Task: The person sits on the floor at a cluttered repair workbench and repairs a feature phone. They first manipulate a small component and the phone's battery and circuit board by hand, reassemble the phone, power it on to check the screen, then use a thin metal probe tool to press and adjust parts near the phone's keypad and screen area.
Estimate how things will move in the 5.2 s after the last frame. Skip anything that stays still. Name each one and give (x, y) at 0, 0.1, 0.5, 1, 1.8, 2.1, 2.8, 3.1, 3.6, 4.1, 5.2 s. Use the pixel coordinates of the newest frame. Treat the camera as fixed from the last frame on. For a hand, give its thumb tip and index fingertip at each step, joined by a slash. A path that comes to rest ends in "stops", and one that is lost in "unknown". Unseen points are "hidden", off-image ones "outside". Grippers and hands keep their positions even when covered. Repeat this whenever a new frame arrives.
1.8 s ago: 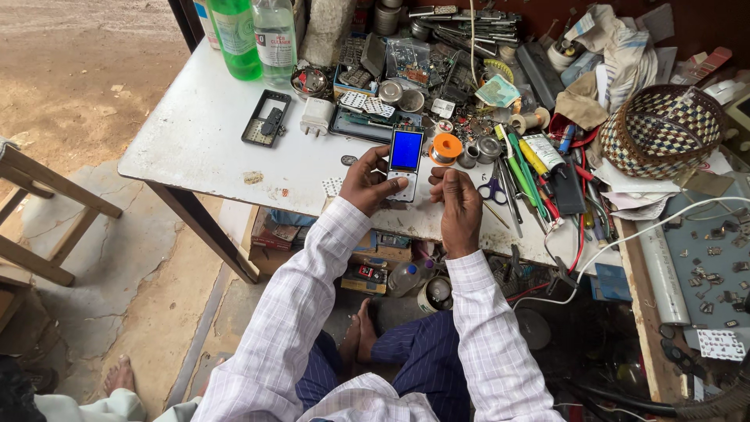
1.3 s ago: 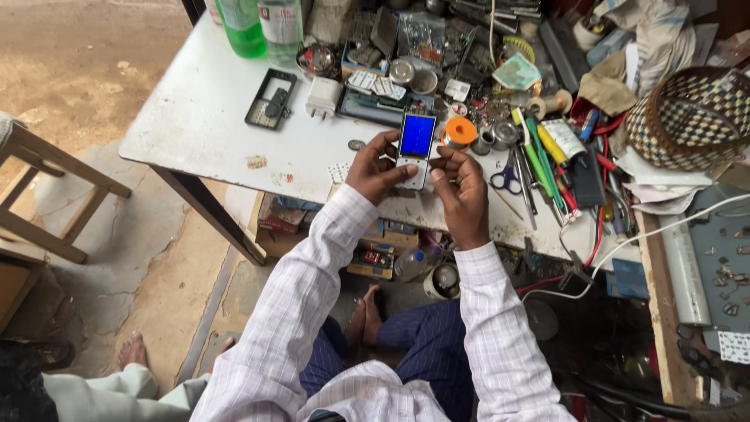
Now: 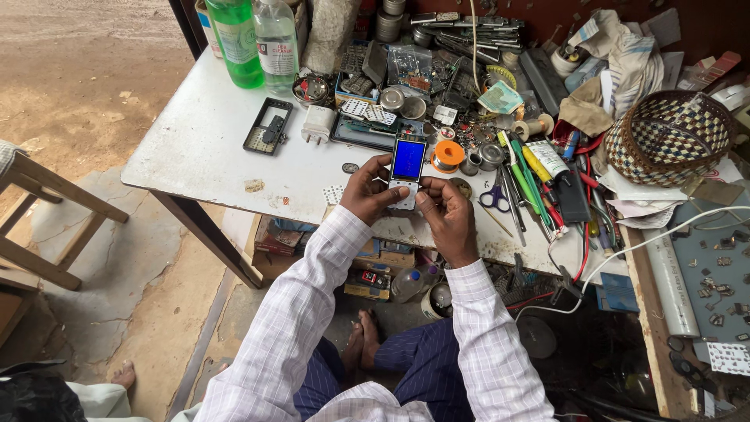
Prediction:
right hand: (419, 195)/(419, 183) (419, 195)/(420, 184) (418, 194)/(419, 184) (419, 194)/(420, 183) (414, 197)/(415, 185) (412, 196)/(413, 184) (412, 196)/(413, 184) (413, 196)/(415, 184) (414, 196)/(415, 184) (428, 190)/(434, 177) (525, 287)/(528, 280)

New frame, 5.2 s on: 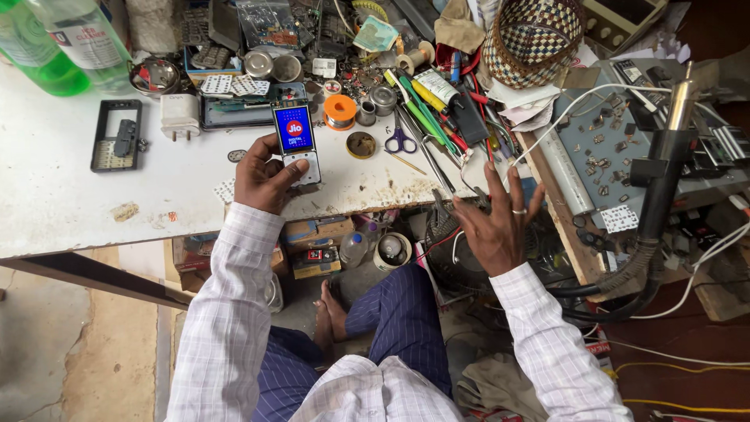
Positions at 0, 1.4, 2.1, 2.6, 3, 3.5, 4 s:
thin metal probe tool: hidden hidden hidden (454, 139) (478, 138) (433, 215) (463, 191)
right hand: (456, 214)/(456, 207) (451, 179)/(462, 152) (436, 157)/(446, 134) (430, 154)/(449, 133) (472, 137)/(466, 114) (440, 219)/(444, 199) (459, 193)/(470, 176)

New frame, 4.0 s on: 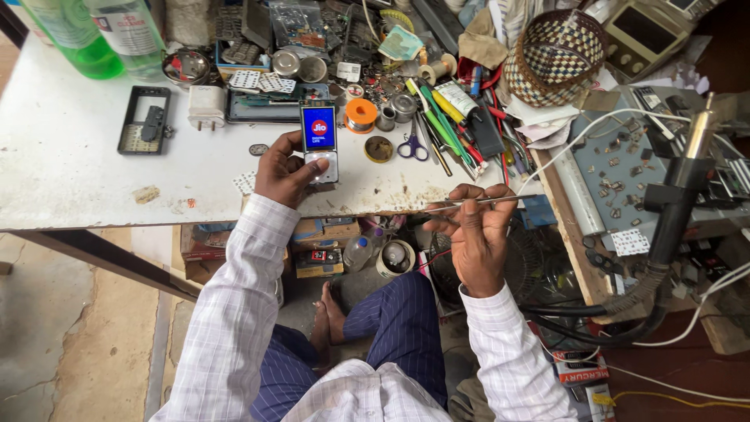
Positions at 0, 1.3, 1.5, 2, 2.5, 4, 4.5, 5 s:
feature phone without front casing: (320, 142) (330, 140) (329, 139) (325, 138) (330, 138) stops
thin metal probe tool: (475, 203) (435, 157) (399, 150) (369, 142) (374, 141) (380, 149) (383, 139) (380, 138)
left hand: (325, 162)/(316, 136) (335, 158)/(327, 133) (333, 157)/(324, 132) (330, 157)/(320, 131) (332, 159)/(322, 129) (340, 165)/(316, 108) (339, 170)/(316, 109) (336, 170)/(310, 106)
right hand: (470, 204)/(482, 188) (418, 161)/(429, 153) (407, 137)/(406, 130) (339, 157)/(338, 146) (343, 157)/(340, 152) (346, 155)/(345, 146) stops

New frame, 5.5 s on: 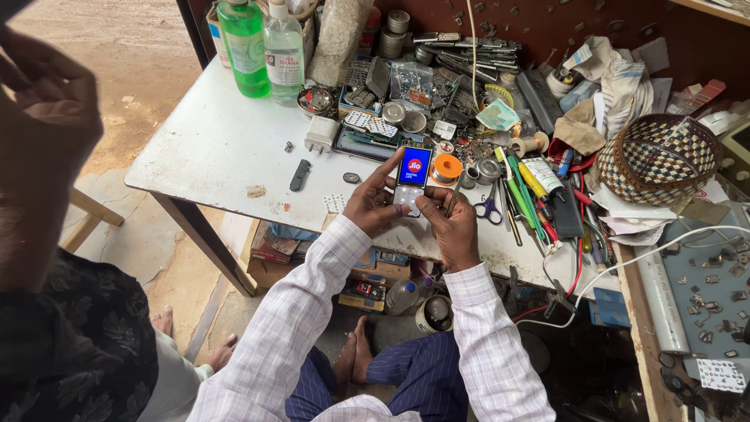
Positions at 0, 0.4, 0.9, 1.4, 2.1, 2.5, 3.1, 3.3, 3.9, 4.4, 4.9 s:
thin metal probe tool: (457, 193) (467, 195) (476, 203) (486, 202) (489, 201) (485, 205) (482, 192) (483, 191) (479, 192) (483, 196) (485, 198)
left hand: (408, 212)/(398, 149) (407, 211)/(397, 148) (407, 212)/(398, 148) (406, 211)/(398, 148) (405, 212)/(397, 149) (407, 213)/(400, 149) (417, 205)/(411, 140) (417, 205)/(412, 140) (417, 207)/(411, 144) stops
right hand: (421, 200)/(421, 192) (452, 195)/(455, 182) (467, 202)/(468, 191) (473, 200)/(478, 193) (475, 200)/(477, 191) (465, 200)/(469, 192) (467, 188)/(479, 185) (468, 188)/(481, 185) (468, 191)/(481, 185) stops

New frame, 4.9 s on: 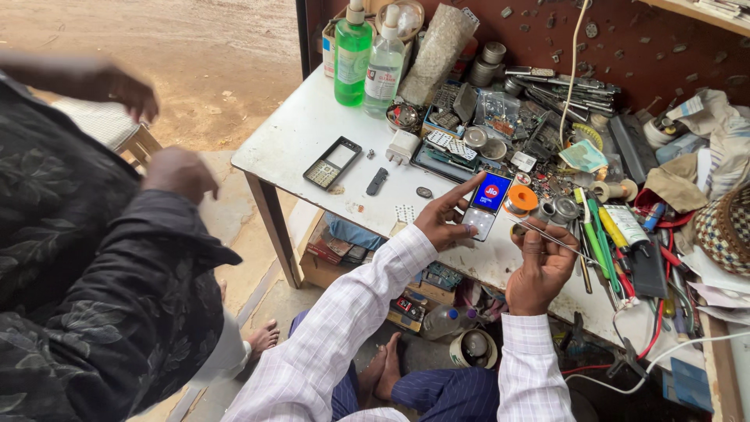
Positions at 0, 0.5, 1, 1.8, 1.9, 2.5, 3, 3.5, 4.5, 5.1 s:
thin metal probe tool: (553, 239) (550, 238) (545, 245) (548, 247) (548, 247) (520, 250) stops
right hand: (533, 234)/(551, 229) (532, 235)/(547, 230) (527, 238)/(536, 235) (528, 240)/(537, 233) (525, 241)/(536, 233) (502, 244)/(513, 240) (500, 242)/(509, 241) stops

